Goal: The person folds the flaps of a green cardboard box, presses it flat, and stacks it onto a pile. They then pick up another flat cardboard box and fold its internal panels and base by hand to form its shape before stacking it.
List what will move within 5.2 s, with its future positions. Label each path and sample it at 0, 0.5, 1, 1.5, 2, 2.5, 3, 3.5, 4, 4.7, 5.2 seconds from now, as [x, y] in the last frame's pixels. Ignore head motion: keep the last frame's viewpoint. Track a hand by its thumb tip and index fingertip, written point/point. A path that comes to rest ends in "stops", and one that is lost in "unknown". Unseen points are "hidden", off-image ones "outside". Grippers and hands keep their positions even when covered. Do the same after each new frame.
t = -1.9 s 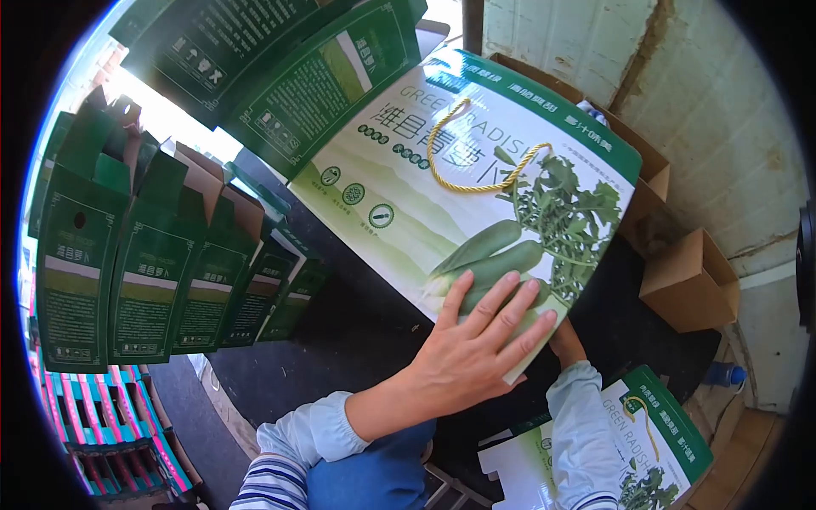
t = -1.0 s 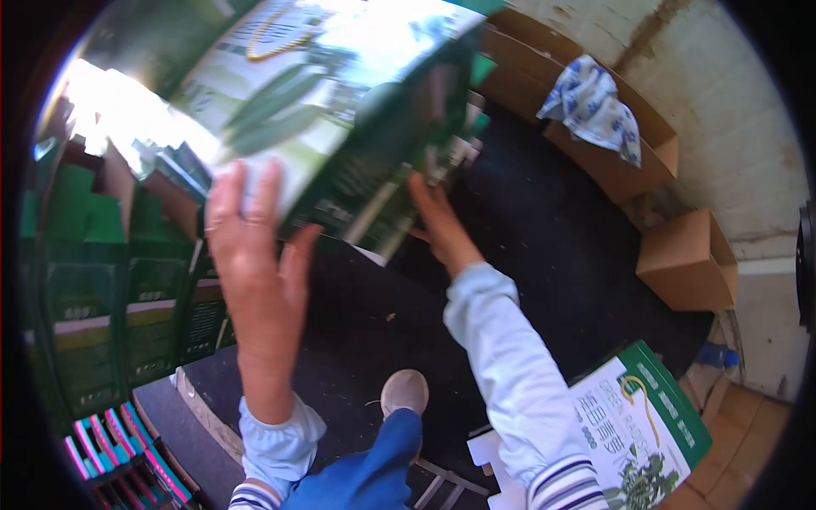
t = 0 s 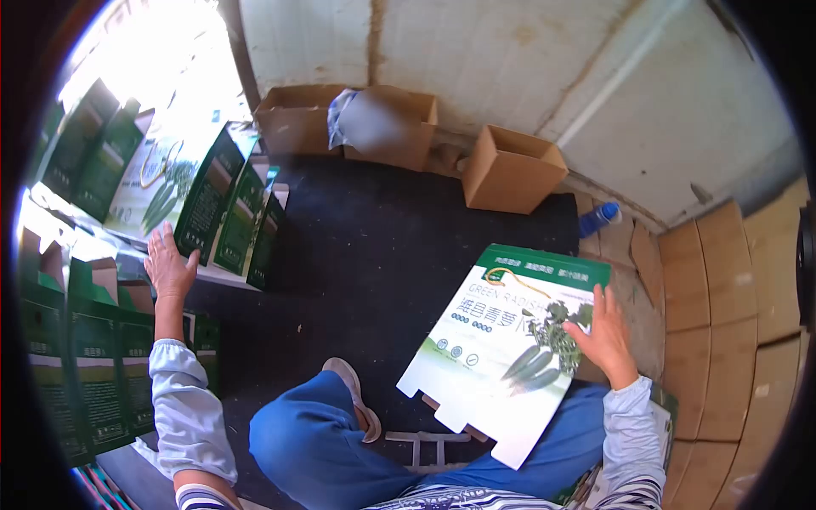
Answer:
green and white radish gift box: [507, 344] [498, 338] [496, 329] [523, 312] [540, 343] [471, 353] [425, 326] [430, 332] [444, 328] [441, 341] [451, 324]
left hand: [186, 252]/[166, 219] [464, 428]/[442, 408] [498, 425]/[495, 411] [564, 397]/[557, 370] [500, 418]/[474, 378] [460, 421]/[468, 386] [396, 398]/[380, 342] [411, 402]/[404, 355] [423, 404]/[419, 354] [428, 399]/[422, 350] [445, 417]/[425, 384]
right hand: [565, 325]/[595, 284] [557, 330]/[575, 316] [551, 341]/[574, 303] [534, 408]/[576, 370] [641, 346]/[635, 331] [554, 304]/[559, 278] [499, 365]/[507, 327] [484, 290]/[487, 274] [501, 275]/[499, 250] [471, 489]/[479, 476] [463, 426]/[471, 409]

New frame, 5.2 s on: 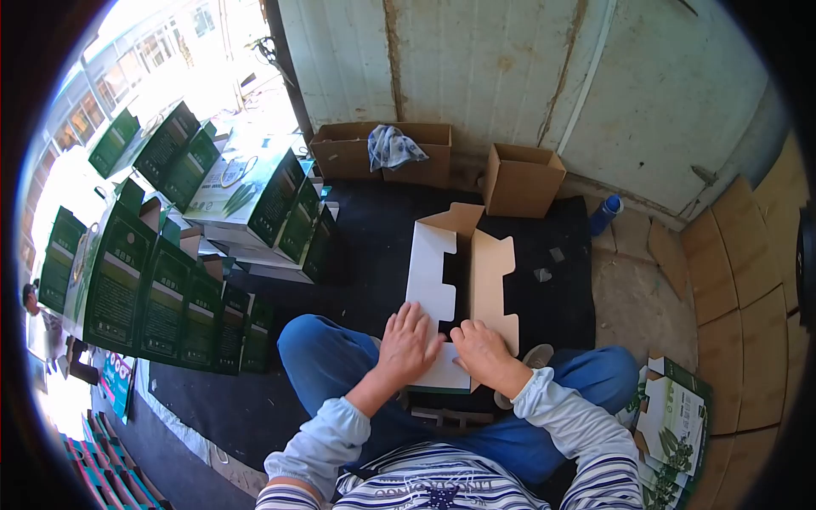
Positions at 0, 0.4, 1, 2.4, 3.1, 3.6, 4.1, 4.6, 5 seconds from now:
green and white radish gift box: [459, 291] [450, 294] [463, 308] [467, 295] [463, 311] [484, 268] [473, 289] [475, 317] [480, 316]
left hand: [439, 342]/[424, 312] [444, 370]/[439, 338] [474, 390]/[459, 370] [447, 345]/[442, 321] [365, 298]/[385, 319] [388, 303]/[399, 294] [386, 302]/[385, 288] [404, 306]/[398, 308] [401, 285]/[389, 297]
right hand: [456, 354]/[461, 336] [468, 198]/[475, 206] [504, 256]/[507, 255] [498, 318]/[501, 294] [551, 246]/[537, 269] [578, 259]/[562, 258] [555, 304]/[550, 287] [558, 284]/[545, 292] [540, 283]/[553, 284]

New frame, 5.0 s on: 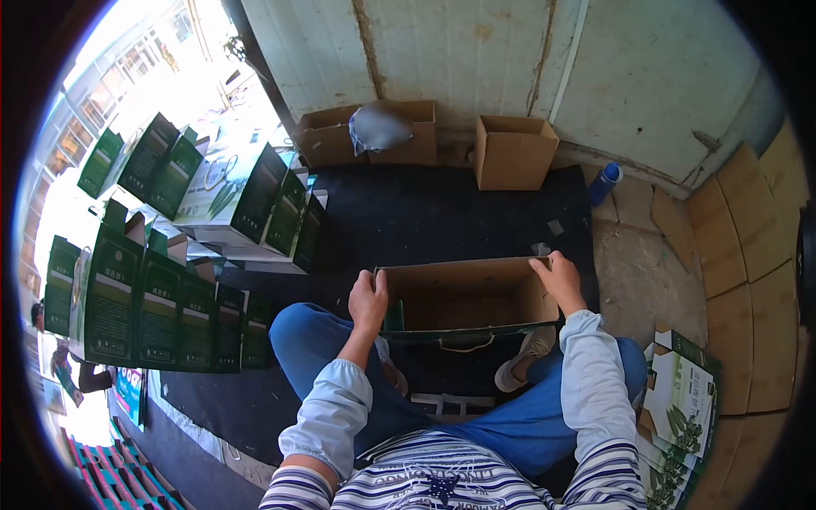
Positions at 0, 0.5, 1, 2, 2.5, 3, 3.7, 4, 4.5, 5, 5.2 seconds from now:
left hand: [383, 272]/[373, 285] [380, 272]/[375, 267] [391, 271]/[380, 282] [416, 293]/[404, 291] [398, 296]/[396, 295] [394, 294]/[394, 295] [393, 294]/[393, 296] [385, 295]/[383, 288] [391, 286]/[387, 289] [407, 318]/[381, 273] [410, 323]/[382, 272]
right hand: [532, 261]/[547, 261] [514, 275]/[525, 271] [510, 276]/[521, 272] [518, 290]/[522, 275] [546, 287]/[547, 281] [540, 298]/[538, 296] [522, 297]/[526, 274] [503, 307]/[514, 269] stops

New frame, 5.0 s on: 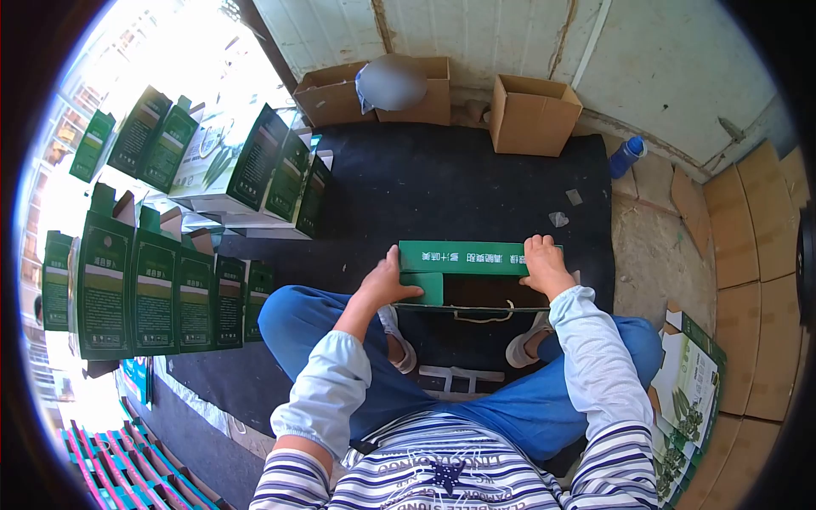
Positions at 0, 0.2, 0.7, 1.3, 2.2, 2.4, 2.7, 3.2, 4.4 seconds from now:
green and white radish gift box: [474, 277] [475, 275] [485, 277] [484, 275] [482, 275] [481, 277] [484, 261] [387, 143] [210, 125]
left hand: [419, 290]/[390, 241] [421, 295]/[391, 240] [419, 294]/[389, 240] [417, 293]/[389, 240] [390, 290]/[385, 270] [399, 318]/[407, 298] [412, 286]/[409, 272] [298, 135]/[266, 123] [228, 129]/[210, 114]
right hand: [524, 281]/[532, 245] [525, 281]/[532, 245] [559, 266]/[571, 253] [547, 290]/[562, 283] [576, 295]/[577, 292] [556, 319]/[556, 302] [546, 289]/[552, 274] [469, 193]/[473, 181] [310, 179]/[309, 166]

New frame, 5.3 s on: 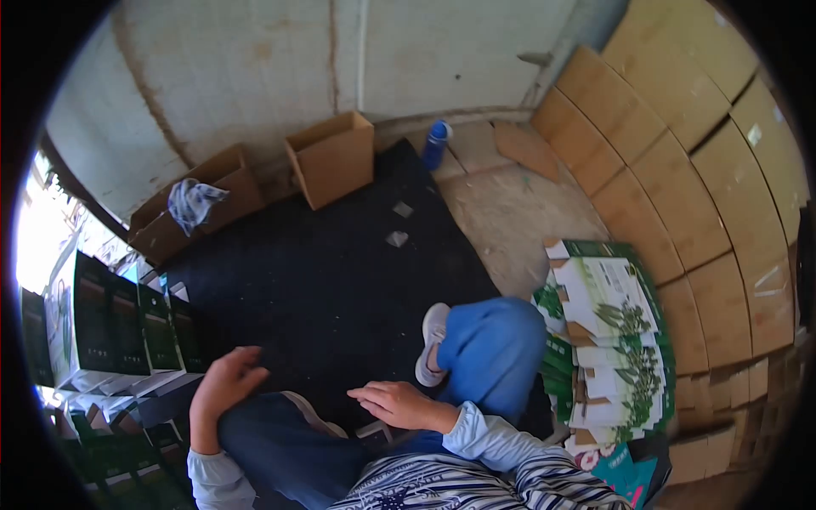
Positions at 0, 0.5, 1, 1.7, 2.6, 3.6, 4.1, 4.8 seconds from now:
green and white radish gift box: [604, 293] [618, 300] [612, 297] [568, 229] [335, 309] [396, 282] [401, 273] [403, 271]
left hand: [263, 375]/[253, 355] [259, 367]/[246, 366] [249, 367]/[236, 373] [346, 333]/[333, 308] [288, 280]/[311, 280] [357, 306]/[344, 260] [375, 299]/[367, 249] [379, 299]/[372, 254]
right hand: [370, 405]/[359, 392] [594, 336]/[594, 330] [600, 323]/[594, 328] [613, 275]/[609, 276] [443, 371]/[440, 367] [419, 241]/[418, 239] [416, 219]/[421, 210] [422, 223]/[422, 209]

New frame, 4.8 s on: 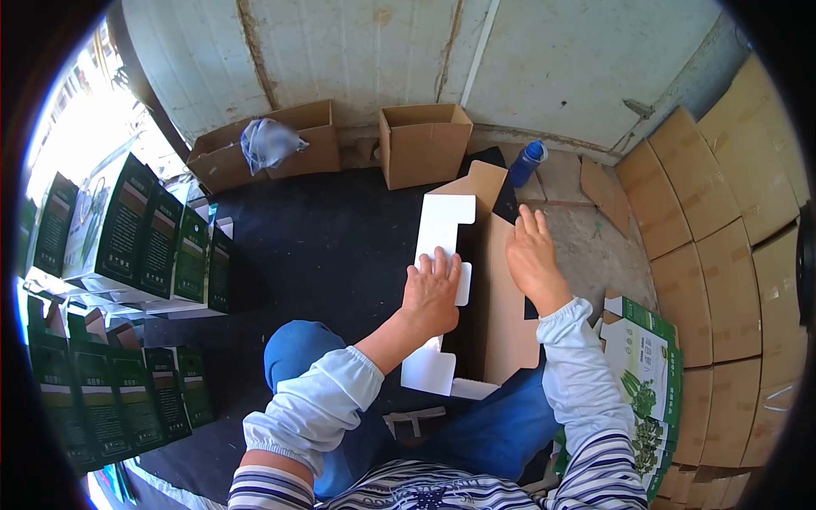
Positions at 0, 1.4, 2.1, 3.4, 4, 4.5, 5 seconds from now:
green and white radish gift box: [474, 280] [472, 304] [477, 314] [420, 285] [414, 281] [415, 285] [418, 303]
left hand: [445, 302]/[452, 254] [460, 312]/[463, 263] [454, 412]/[460, 388] [392, 348]/[383, 333] [413, 342]/[392, 310] [412, 347]/[397, 318] [300, 319]/[326, 319]
right hand: [510, 239]/[513, 226] [484, 232]/[475, 214] [487, 242]/[479, 218] [480, 237]/[477, 248] [449, 275]/[445, 253] [448, 270]/[450, 246] [495, 212]/[491, 228]

